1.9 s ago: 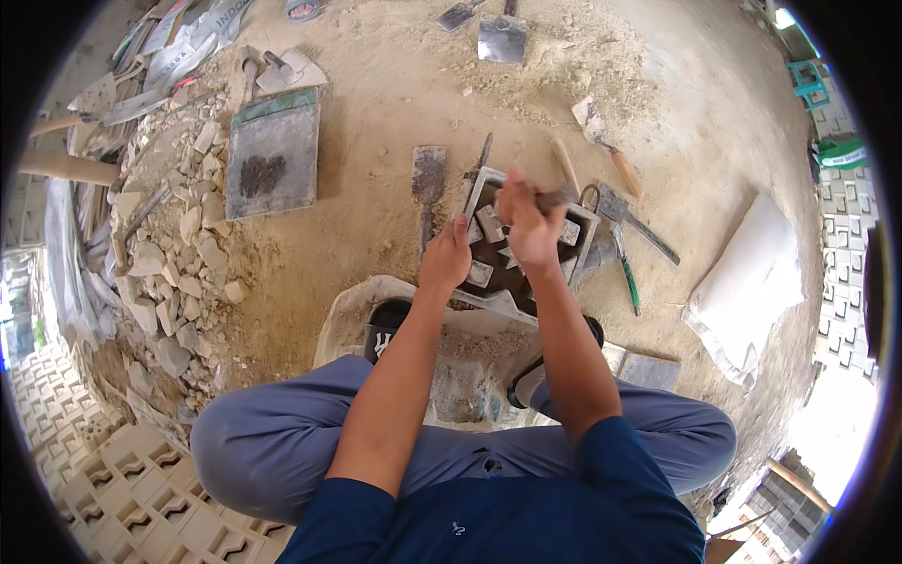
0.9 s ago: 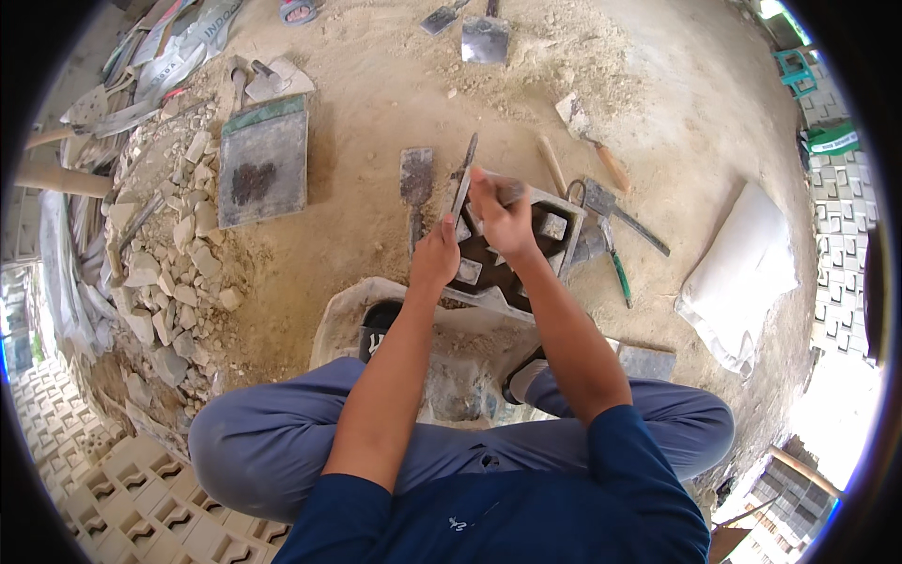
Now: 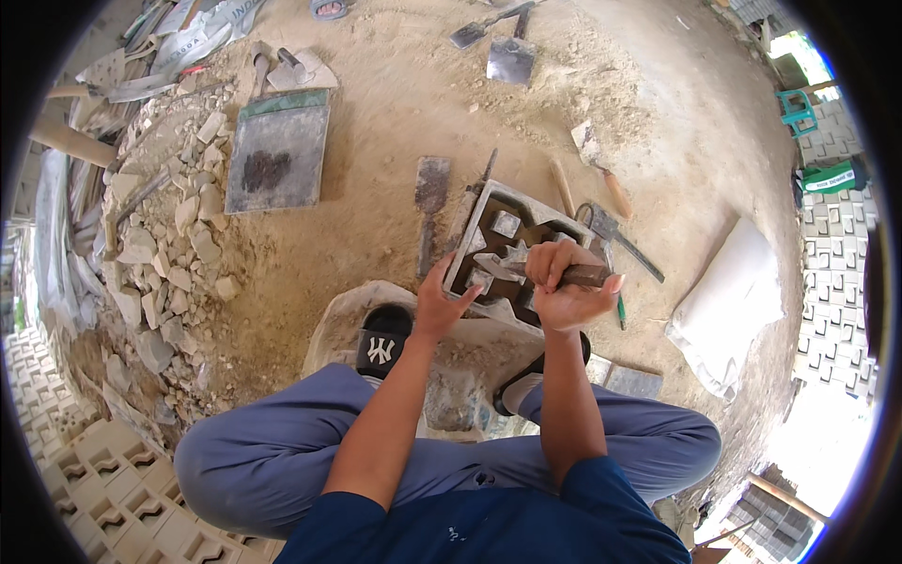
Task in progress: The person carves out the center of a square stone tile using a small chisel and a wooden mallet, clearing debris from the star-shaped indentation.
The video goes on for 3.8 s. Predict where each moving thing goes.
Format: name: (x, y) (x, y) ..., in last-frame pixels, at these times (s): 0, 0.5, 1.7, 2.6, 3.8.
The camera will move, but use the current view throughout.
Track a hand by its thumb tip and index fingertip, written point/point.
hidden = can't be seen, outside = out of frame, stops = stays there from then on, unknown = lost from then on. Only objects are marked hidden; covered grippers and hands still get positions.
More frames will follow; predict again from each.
small chisel with wooden handle: (550, 271) (512, 249) (505, 275) (529, 279) (516, 266)
left hand: (477, 286)/(455, 255) (479, 291)/(458, 254) (479, 290)/(460, 253) (481, 286)/(458, 251) (487, 304)/(459, 248)
right hand: (630, 279)/(556, 287) (548, 241)/(514, 266) (514, 284)/(501, 282) (606, 310)/(546, 296) (563, 254)/(518, 279)

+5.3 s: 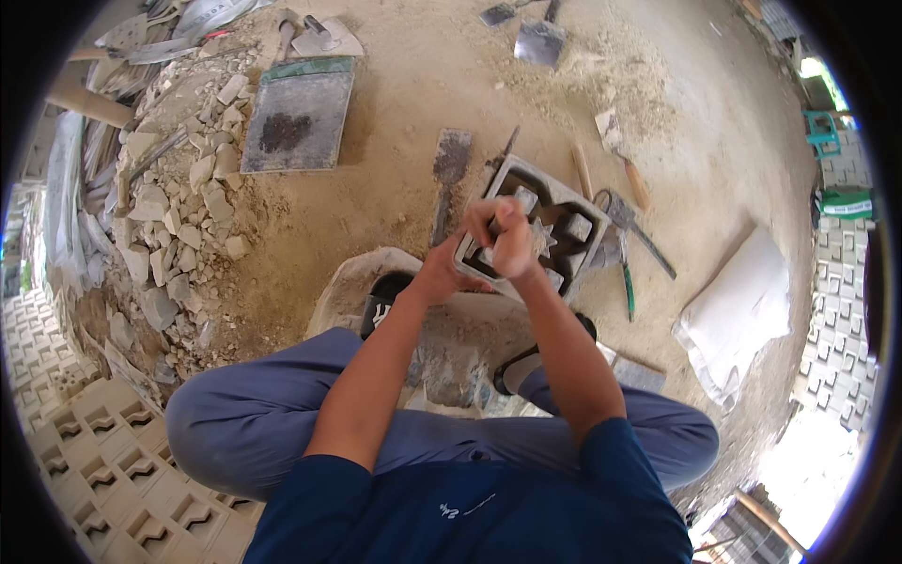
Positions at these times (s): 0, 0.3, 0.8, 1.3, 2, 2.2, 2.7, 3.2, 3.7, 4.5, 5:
small chisel with wooden handle: (496, 227) (510, 245) (511, 242) (522, 249) (531, 241) (516, 237) (503, 245) (536, 255) (537, 235) (522, 251) (530, 246)
right hand: (510, 205)/(492, 240) (529, 220)/(511, 255) (540, 223)/(505, 257) (544, 229)/(516, 258) (555, 225)/(522, 252) (531, 208)/(506, 243) (512, 215)/(494, 251) (554, 237)/(527, 262) (575, 221)/(527, 242) (563, 260)/(518, 265) (554, 227)/(518, 256)

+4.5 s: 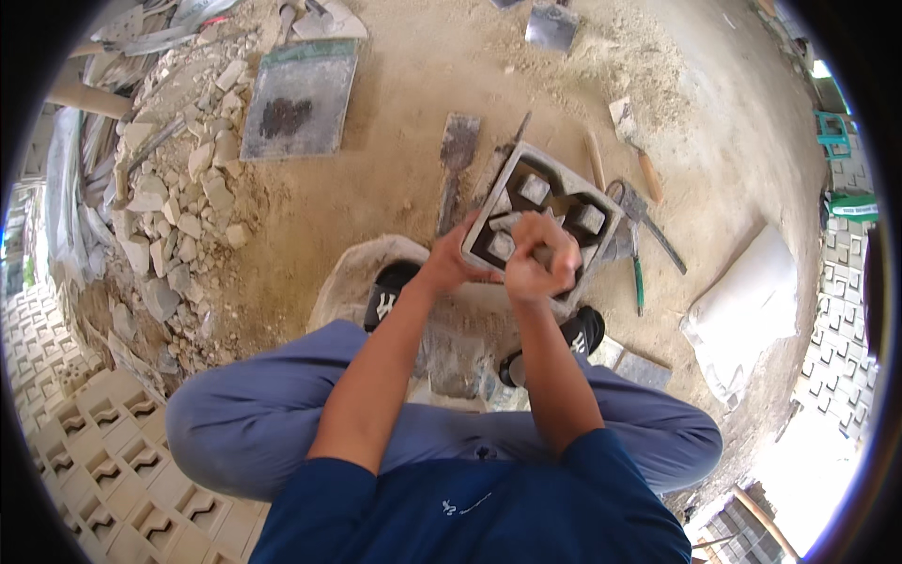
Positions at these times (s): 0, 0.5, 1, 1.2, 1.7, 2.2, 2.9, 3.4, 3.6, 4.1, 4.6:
small chisel with wooden handle: (527, 240) (536, 236) (525, 239) (516, 226) (513, 219) (577, 213) (552, 225) (528, 224) (535, 232) (518, 230) (532, 226)
right hand: (572, 251)/(524, 254) (562, 216)/(523, 246) (548, 216)/(521, 251) (536, 211)/(515, 245) (529, 191)/(511, 229) (672, 210)/(600, 213) (626, 219)/(566, 230) (551, 178)/(536, 218) (565, 193)/(544, 228) (527, 193)/(519, 229) (577, 188)/(546, 216)

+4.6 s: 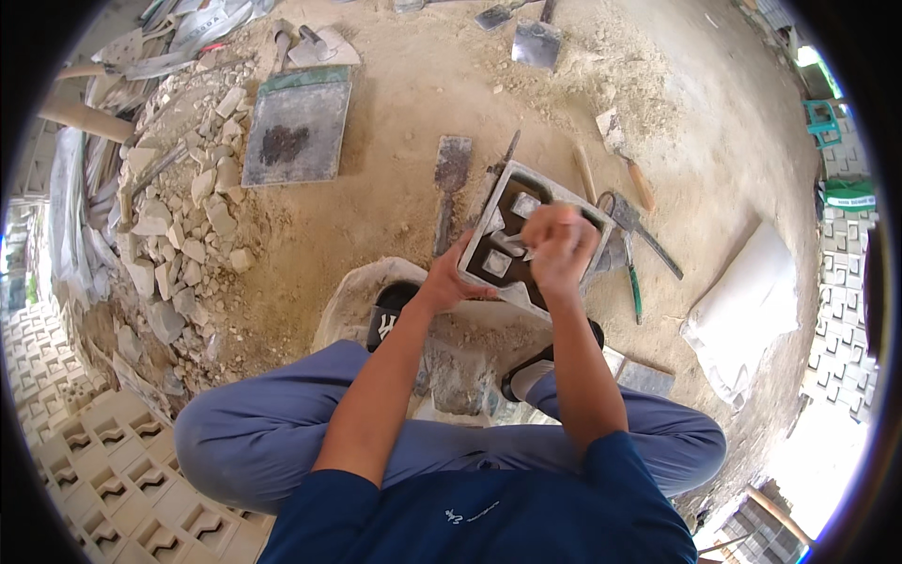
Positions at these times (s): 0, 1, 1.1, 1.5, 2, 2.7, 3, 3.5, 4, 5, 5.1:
small chisel with wooden handle: (530, 244) (551, 229) (549, 238) (531, 241) (531, 239) (534, 241) (535, 234) (507, 245) (519, 236) stops
right hand: (571, 206)/(543, 234) (611, 199)/(586, 218) (611, 216)/(582, 239) (580, 252)/(549, 266) (553, 250)/(533, 263) (565, 259)/(534, 271) (569, 257)/(541, 268) (520, 264)/(506, 279) (537, 255)/(515, 266) (534, 241)/(522, 262) (538, 241)/(525, 260)

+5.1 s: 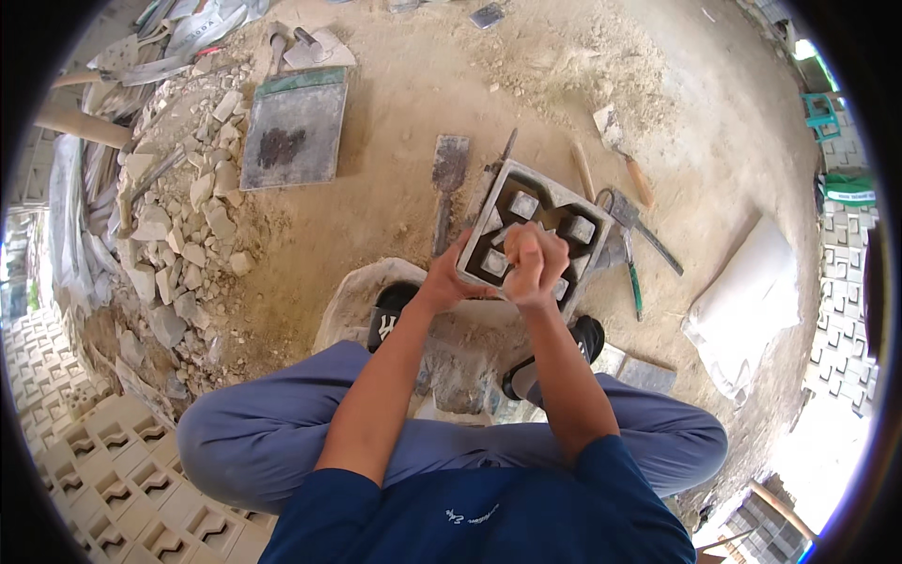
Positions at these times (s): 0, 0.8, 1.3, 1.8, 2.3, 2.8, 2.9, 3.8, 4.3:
small chisel with wooden handle: (513, 235) (518, 237) (494, 237) (506, 228) (519, 233) (536, 226) (545, 221) (540, 204) (537, 206)
right hand: (534, 238)/(523, 258) (548, 258)/(523, 270) (523, 247)/(510, 268) (538, 217)/(522, 246) (552, 226)/(540, 256) (572, 223)/(558, 245) (587, 224)/(560, 244) (580, 166)/(564, 204) (560, 166)/(550, 201)

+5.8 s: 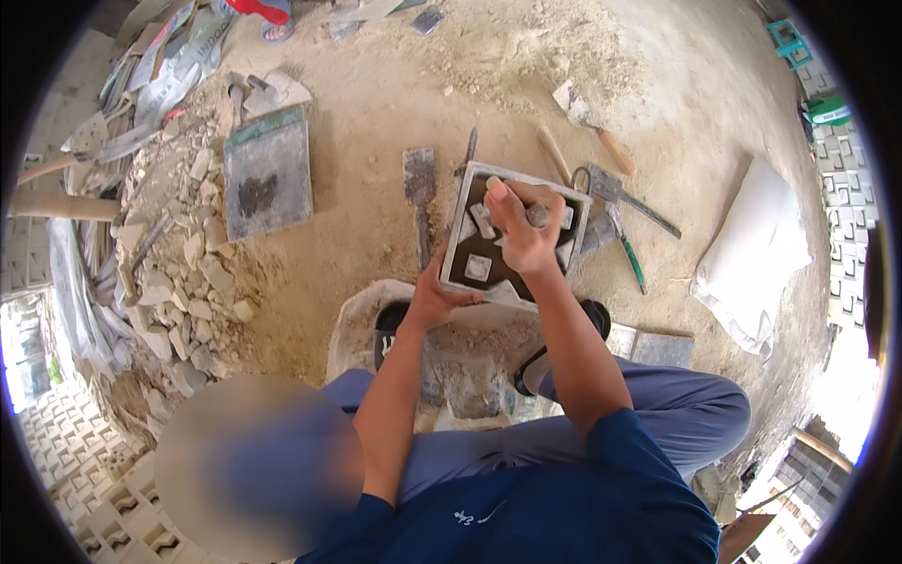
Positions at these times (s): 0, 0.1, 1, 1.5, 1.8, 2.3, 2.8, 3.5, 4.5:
small chisel with wooden handle: (521, 217) (513, 205) (516, 235) (476, 251) (483, 266) (472, 224) (489, 230) (490, 228) (510, 238)
right hand: (486, 184)/(504, 219) (487, 182)/(504, 221) (573, 208)/(543, 238) (462, 262)/(469, 269) (458, 240)/(472, 266) (453, 192)/(475, 218) (501, 190)/(530, 232) (488, 196)/(509, 234) (488, 216)/(512, 238)

